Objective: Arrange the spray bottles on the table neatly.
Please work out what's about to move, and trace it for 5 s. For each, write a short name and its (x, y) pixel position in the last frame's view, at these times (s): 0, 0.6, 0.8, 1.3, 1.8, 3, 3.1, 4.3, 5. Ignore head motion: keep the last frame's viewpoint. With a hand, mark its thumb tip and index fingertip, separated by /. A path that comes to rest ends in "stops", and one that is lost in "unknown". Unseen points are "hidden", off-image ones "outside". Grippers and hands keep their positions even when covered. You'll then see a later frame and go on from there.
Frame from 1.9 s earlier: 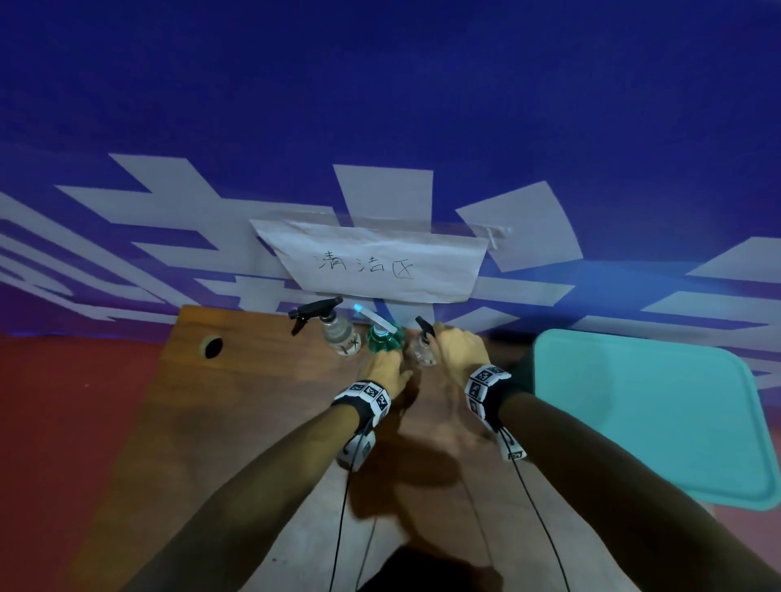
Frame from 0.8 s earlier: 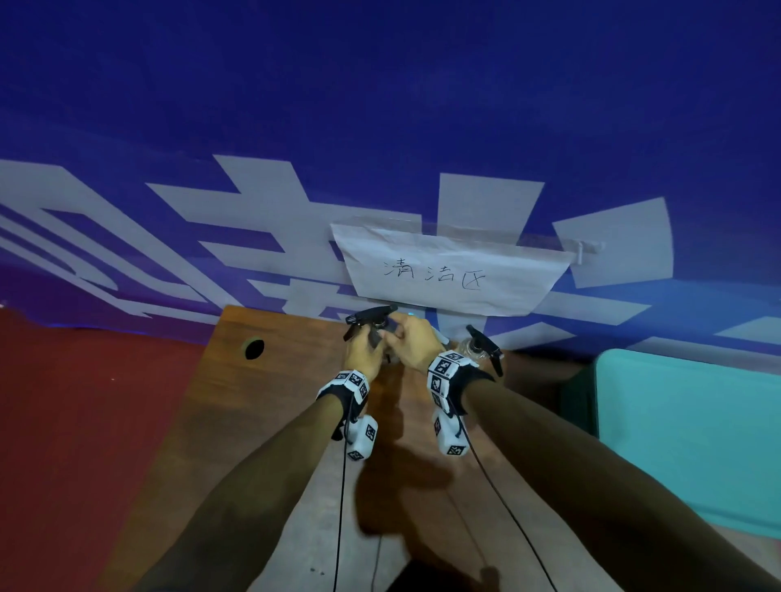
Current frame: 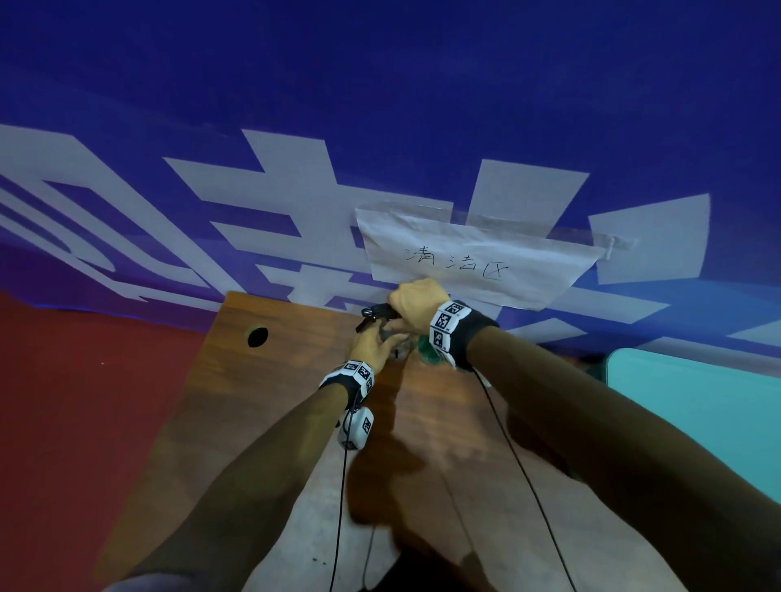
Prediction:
left hand: (408, 331)/(393, 330) (403, 334)/(392, 330) (403, 336)/(393, 330) (402, 336)/(392, 333) (402, 336)/(390, 331) (428, 372)/(422, 351) (437, 368)/(427, 341) (439, 368)/(433, 352) (440, 368)/(435, 357)
right hand: (387, 320)/(400, 303) (386, 324)/(403, 309) (386, 323)/(407, 310) (386, 321)/(404, 308) (385, 322)/(394, 303) (438, 334)/(443, 328) (438, 333)/(443, 330) (450, 350)/(449, 338) (442, 350)/(451, 334)

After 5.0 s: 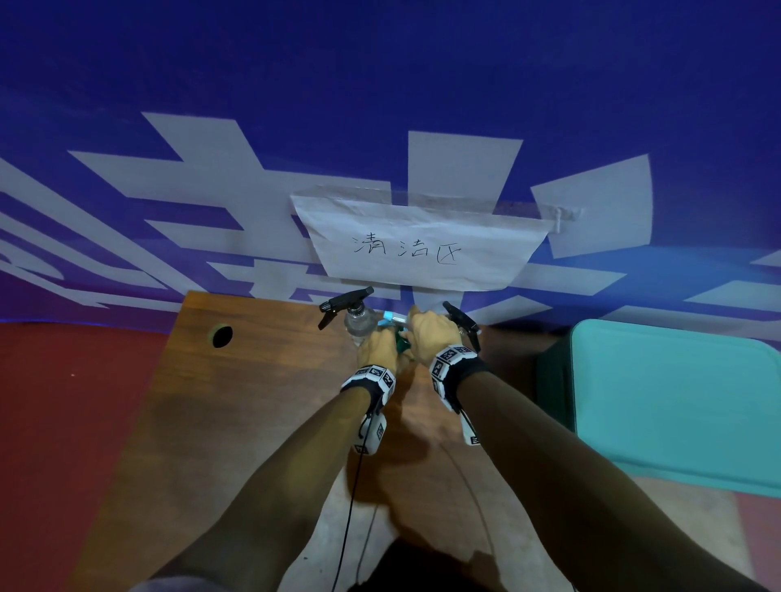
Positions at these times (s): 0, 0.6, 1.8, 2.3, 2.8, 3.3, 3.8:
left hand: (408, 354)/(403, 343) (404, 356)/(399, 341) (416, 351)/(400, 333) (418, 358)/(409, 358) (473, 360)/(469, 355) (460, 353)/(449, 332) (456, 349)/(445, 325)
right hand: (408, 336)/(417, 318) (408, 334)/(418, 315) (415, 336)/(424, 321) (472, 345)/(482, 347) (510, 357)/(519, 352) (480, 336)/(486, 326) (467, 336)/(469, 317)

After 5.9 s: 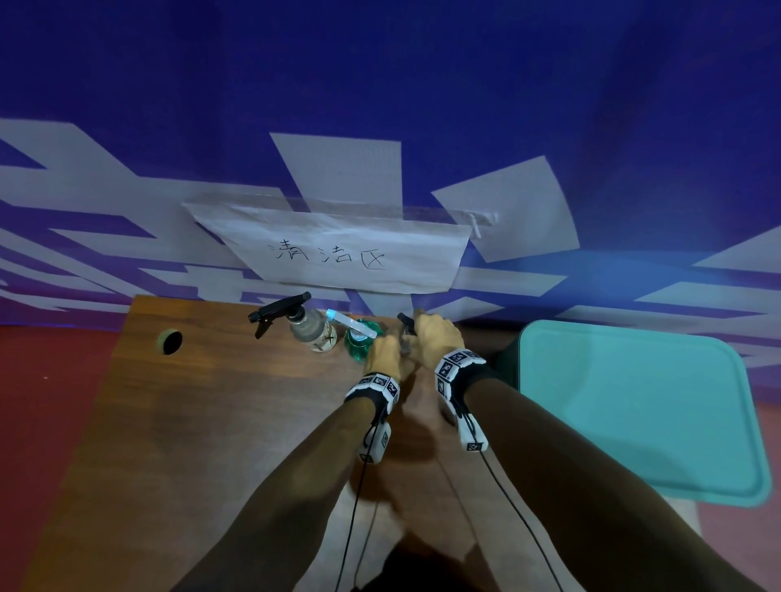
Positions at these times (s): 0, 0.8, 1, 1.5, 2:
small clear spray bottle with black trigger: (409, 339) (409, 341) (407, 342) (393, 351) (393, 340)
left hand: (410, 358)/(404, 342) (410, 358)/(410, 332) (383, 368)/(384, 355) (352, 361)/(288, 327) (368, 350)/(300, 319)
right hand: (407, 334)/(419, 319) (407, 335)/(418, 325) (404, 334)/(417, 330) (392, 344)/(405, 342) (392, 332)/(402, 328)

